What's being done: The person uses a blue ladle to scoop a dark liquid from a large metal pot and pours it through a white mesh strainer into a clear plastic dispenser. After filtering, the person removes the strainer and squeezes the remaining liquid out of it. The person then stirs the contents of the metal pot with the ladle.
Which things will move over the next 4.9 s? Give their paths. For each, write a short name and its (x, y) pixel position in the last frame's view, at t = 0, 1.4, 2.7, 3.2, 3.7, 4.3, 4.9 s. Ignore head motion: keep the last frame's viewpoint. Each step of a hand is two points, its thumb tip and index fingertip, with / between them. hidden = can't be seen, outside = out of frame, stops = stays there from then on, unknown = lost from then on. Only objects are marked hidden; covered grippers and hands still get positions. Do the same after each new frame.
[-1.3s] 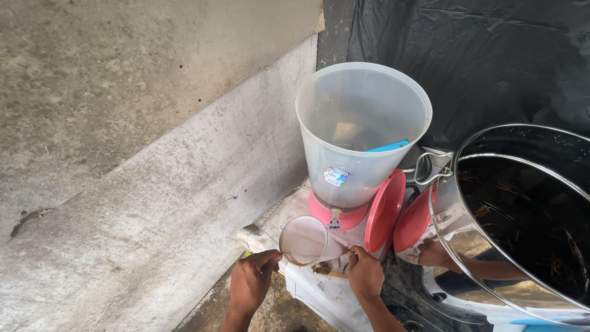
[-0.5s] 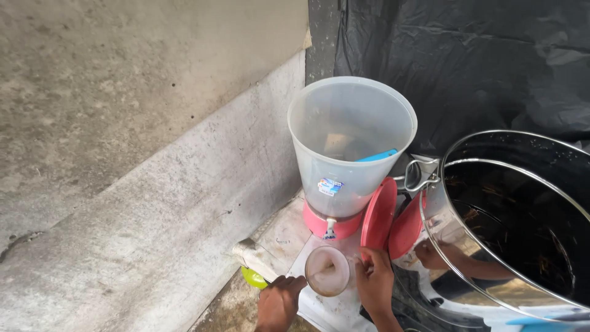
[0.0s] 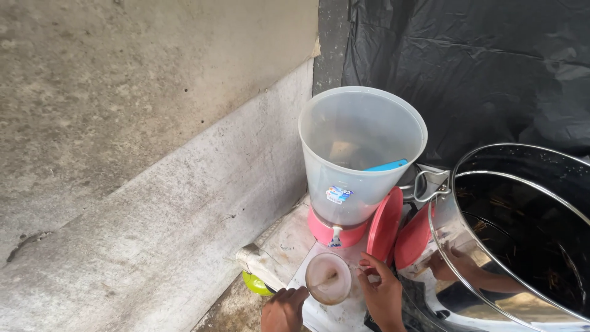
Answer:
left hand: (299, 300)/(305, 297) (316, 282)/(317, 283) (314, 281)/(313, 281) (311, 281)/(313, 279) (326, 273)/(321, 279) (317, 300)/(332, 274) (332, 308)/(320, 293)
right hand: (360, 272)/(362, 255) (351, 281)/(353, 270) (337, 300)/(344, 285) (332, 300)/(340, 289) (339, 281)/(349, 284) (332, 303)/(334, 286) (346, 321)/(334, 278)

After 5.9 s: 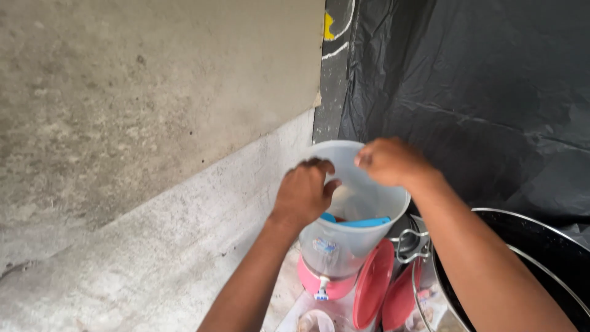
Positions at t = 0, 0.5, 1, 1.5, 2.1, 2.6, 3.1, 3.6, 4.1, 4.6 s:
blue plastic ladle: (353, 223) (348, 225) (343, 219) (349, 196) (367, 196) (372, 209) (383, 204) (393, 198) (515, 197) (574, 260)
left hand: (336, 183)/(333, 174) (329, 189)/(333, 187) (320, 193)/(332, 190) (317, 184)/(325, 173) (317, 183)/(325, 167) (314, 180)/(323, 167) (307, 179)/(320, 163) (304, 176)/(318, 164) (315, 165)/(325, 157) (453, 214)/(462, 204)
right hand: (357, 161)/(355, 161) (357, 231)/(367, 221) (372, 215)/(370, 214) (387, 174)/(380, 183) (416, 184)/(415, 189) (431, 202)/(431, 201) (439, 204)/(431, 198) (450, 211)/(433, 200) outside outside

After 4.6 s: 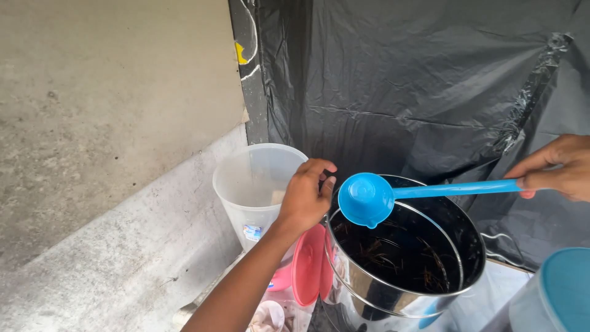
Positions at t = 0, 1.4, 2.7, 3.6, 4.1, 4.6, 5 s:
blue plastic ladle: (411, 193) (404, 246) (389, 248) (392, 276) (373, 261) (380, 243) (385, 239)
left hand: (331, 179)/(336, 170) (296, 195)/(305, 211) (301, 204)/(301, 222) stops
right hand: (522, 179)/(501, 181) (447, 212)/(444, 218) (416, 230)/(415, 240) (408, 246)/(407, 255) (404, 236)/(402, 248) (410, 227)/(408, 238) (417, 231)/(411, 236)

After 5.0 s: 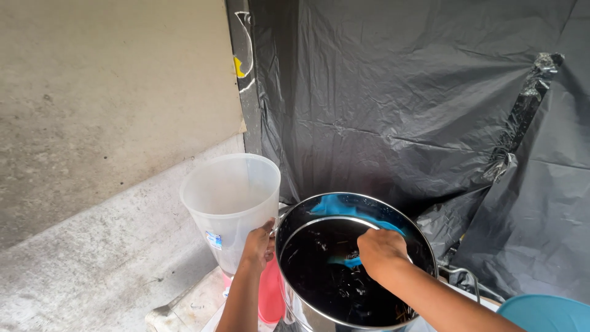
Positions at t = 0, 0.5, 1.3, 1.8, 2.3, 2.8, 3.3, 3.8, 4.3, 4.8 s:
blue plastic ladle: (349, 262) (345, 274) (337, 297) (337, 263) (361, 265) (381, 306) (340, 302) (345, 266) (372, 281) (369, 314)
right hand: (382, 257)/(376, 262) (389, 270)/(386, 275) (375, 266)/(366, 283) (382, 246)/(384, 254) (394, 251)/(391, 261) (396, 287)/(387, 282) (363, 286)/(361, 288) (383, 251)/(376, 267) (387, 267)/(385, 269) (379, 292)/(370, 285)

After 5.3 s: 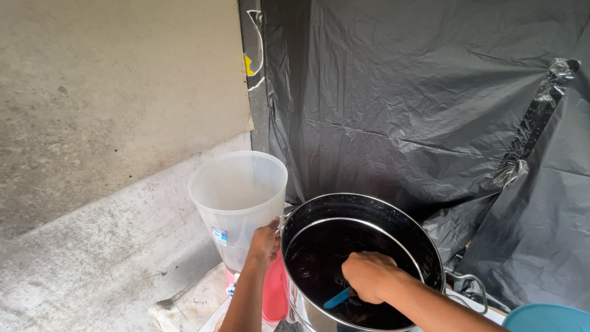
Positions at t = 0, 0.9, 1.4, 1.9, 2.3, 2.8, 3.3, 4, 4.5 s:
blue plastic ladle: (337, 299) (376, 288) (371, 316) (336, 296) (347, 272) (376, 277) (372, 310) (341, 282) (362, 260)
right hand: (359, 288)/(366, 292) (391, 268)/(386, 277) (394, 304)/(394, 294) (367, 283)/(363, 294) (381, 261)/(372, 275) (399, 259)/(391, 268) (390, 292)/(390, 292) (367, 273)/(360, 278) (404, 251)/(390, 255)

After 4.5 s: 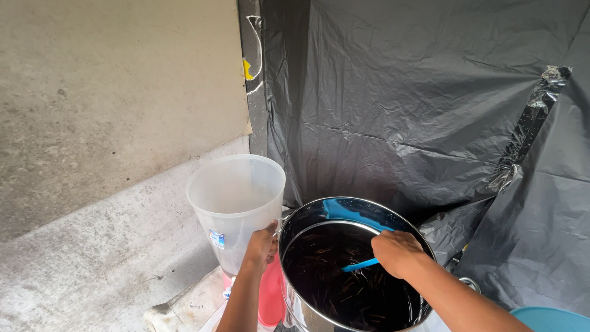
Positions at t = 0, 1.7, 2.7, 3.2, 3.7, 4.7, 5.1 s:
blue plastic ladle: (360, 265) (334, 292) hidden hidden (351, 280) (376, 277) (382, 304)
right hand: (402, 255)/(388, 260) (353, 288)/(355, 287) unknown

